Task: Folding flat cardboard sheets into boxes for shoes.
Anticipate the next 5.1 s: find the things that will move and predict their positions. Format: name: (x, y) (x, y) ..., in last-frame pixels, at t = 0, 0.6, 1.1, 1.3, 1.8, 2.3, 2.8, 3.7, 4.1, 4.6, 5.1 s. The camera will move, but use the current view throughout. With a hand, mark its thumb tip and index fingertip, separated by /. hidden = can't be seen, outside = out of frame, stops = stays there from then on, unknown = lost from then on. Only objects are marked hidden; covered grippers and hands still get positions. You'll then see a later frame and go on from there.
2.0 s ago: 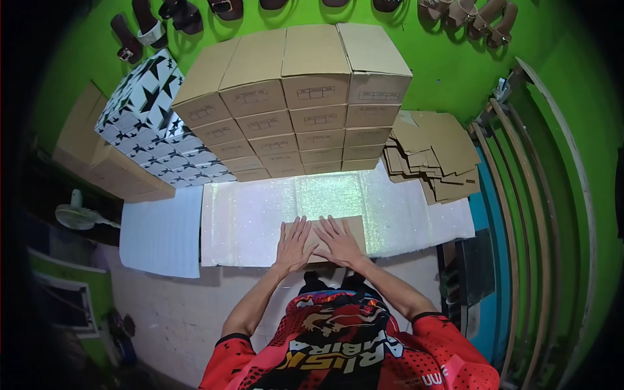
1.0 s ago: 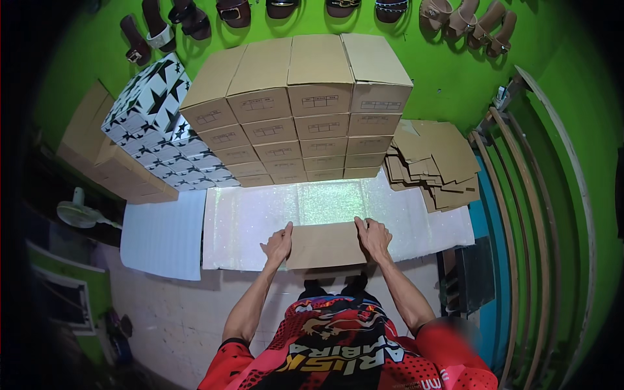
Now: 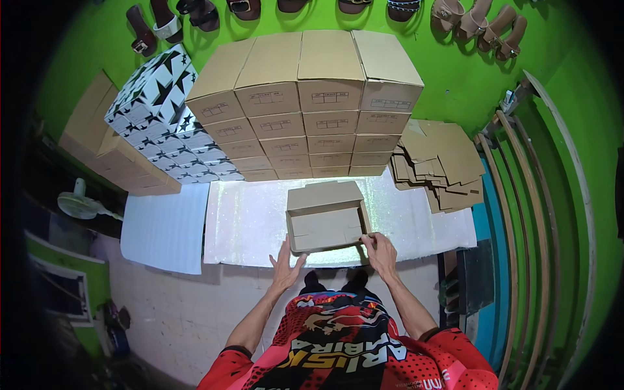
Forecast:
brown cardboard shoe box: (327, 220) (327, 215) (327, 219) (328, 219) (328, 229) (331, 236) (327, 236) (330, 234) (329, 231) (329, 233) (327, 223)
left hand: (305, 257)/(287, 236) (313, 234)/(292, 215) (299, 230)/(287, 215) (303, 227)/(288, 210) (303, 240)/(290, 220) unknown
right hand: (365, 238)/(370, 236) (345, 231)/(365, 206) (348, 239)/(353, 222) (341, 241)/(351, 222) (339, 224)/(350, 203) (323, 194)/(337, 194) (336, 218)/(338, 210) (343, 257)/(343, 240) (324, 256)/(326, 233) (340, 229)/(347, 205) (329, 274)/(332, 244)

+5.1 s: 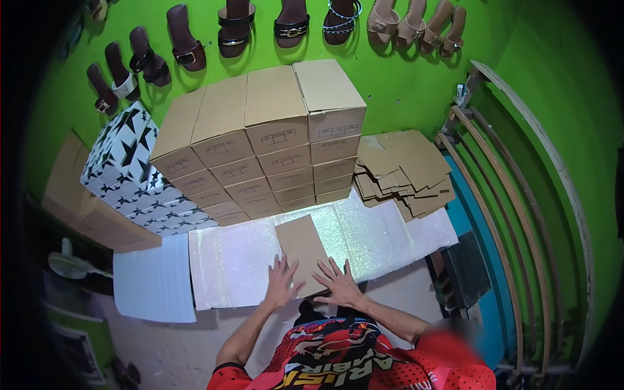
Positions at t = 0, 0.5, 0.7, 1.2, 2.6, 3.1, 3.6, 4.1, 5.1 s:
brown cardboard shoe box: (303, 253) (302, 250) (304, 253) (269, 246) (173, 107) (171, 111) (166, 117) stops
brown cardboard shoe box: (409, 161) (409, 161) (409, 161) (409, 161) (409, 161) (409, 161) (409, 161) (409, 161) (402, 191)
left hand: (304, 283)/(297, 262) (310, 295)/(305, 274) (308, 297)/(304, 277) (287, 305)/(274, 288) (153, 139)/(147, 112) (155, 143)/(145, 117) (233, 182)/(211, 154) (375, 237)/(383, 211) (361, 239)/(360, 216)
right hand: (316, 301)/(313, 272) (314, 294)/(308, 274) (312, 296)/(306, 278) (292, 301)/(278, 291) (181, 131)/(171, 111) (172, 138)/(170, 113) (235, 149)/(237, 115) (386, 190)/(394, 177) (384, 218)/(392, 204)

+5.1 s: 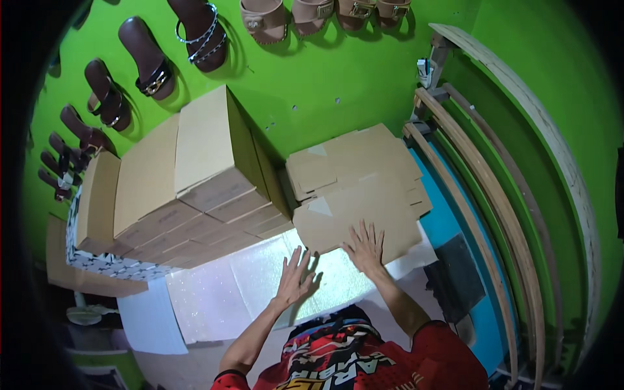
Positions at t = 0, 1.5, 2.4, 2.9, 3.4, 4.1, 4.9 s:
brown cardboard shoe box: (359, 214) (313, 296) (244, 321) (242, 313) (247, 318) (253, 308) (261, 301)
left hand: (313, 276)/(309, 252) (279, 281)/(276, 275) (227, 286)/(224, 275) (234, 288)/(225, 274) (235, 297)/(228, 283) (243, 305)/(221, 295) (249, 307)/(230, 292)
right hand: (342, 245)/(353, 225) (302, 297)/(308, 287) (255, 352)/(256, 338) (258, 342)/(258, 323) (257, 295)/(254, 274) (253, 323)/(252, 306) (256, 318)/(260, 304)

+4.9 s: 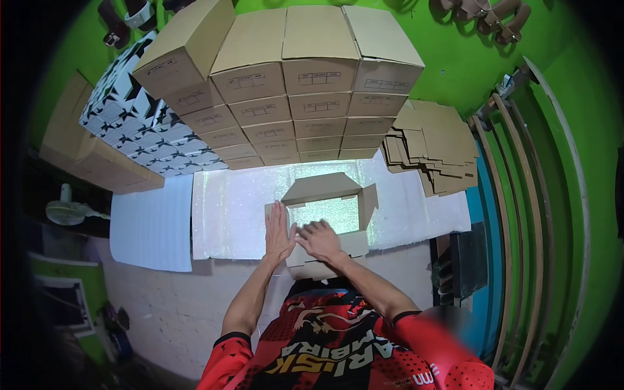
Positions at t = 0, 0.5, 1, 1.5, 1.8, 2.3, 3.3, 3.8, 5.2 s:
left hand: (294, 227)/(279, 205) (293, 224)/(277, 203) (270, 210)/(272, 201) (292, 217)/(275, 203) (286, 218)/(276, 203) (288, 218)/(276, 203) (335, 236)/(331, 211) (339, 236)/(338, 207) (324, 237)/(320, 212)
right hand: (301, 240)/(306, 226) (330, 264)/(320, 241) (331, 242)/(326, 230) (316, 227)/(321, 205) (315, 243)/(321, 217) (315, 253)/(317, 228) (345, 232)/(364, 208) (339, 240)/(351, 213) (326, 239)/(335, 207)

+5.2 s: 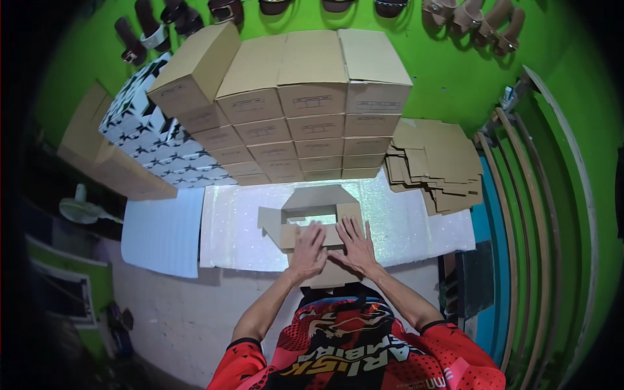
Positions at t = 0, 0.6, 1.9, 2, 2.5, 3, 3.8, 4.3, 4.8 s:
left hand: (327, 252)/(324, 227) (301, 250)/(284, 224) (305, 248)/(285, 220) (292, 234)/(269, 216) (303, 235)/(275, 201) (296, 207)/(294, 196) (309, 232)/(293, 209) (323, 251)/(308, 209) (317, 258)/(313, 210)
right hand: (329, 254)/(339, 224) (312, 254)/(318, 225) (315, 250)/(320, 219) (330, 229)/(347, 205) (337, 217)/(356, 190) (338, 194)/(339, 190) (334, 225)/(341, 202) (325, 240)/(329, 206) (325, 252)/(320, 213)

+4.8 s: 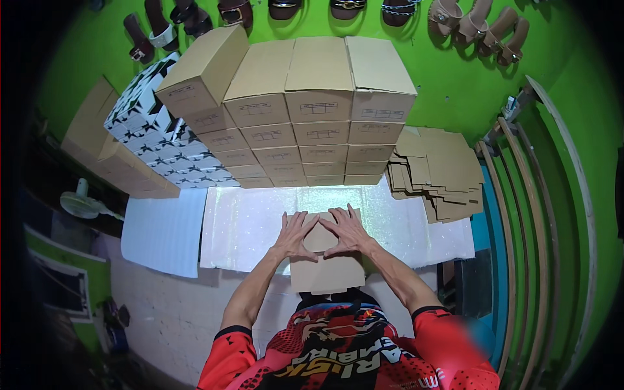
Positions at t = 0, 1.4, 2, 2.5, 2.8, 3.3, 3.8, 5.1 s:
brown cardboard shoe box: (325, 245) (319, 239) (317, 239) (313, 239) (314, 242) (314, 231) (322, 232) (321, 231)
left hand: (316, 263)/(314, 216) (301, 255)/(308, 211) (308, 265)/(301, 244) (305, 255)/(303, 229) (295, 261)/(299, 236) (299, 261)/(304, 242) (297, 261)/(291, 241) (302, 228)/(293, 209)
right hand: (324, 257)/(321, 218) (334, 247)/(323, 209) (320, 258)/(324, 241) (326, 251)/(328, 224) (334, 255)/(329, 224) (336, 256)/(329, 237) (334, 265)/(342, 240) (323, 209)/(333, 198)

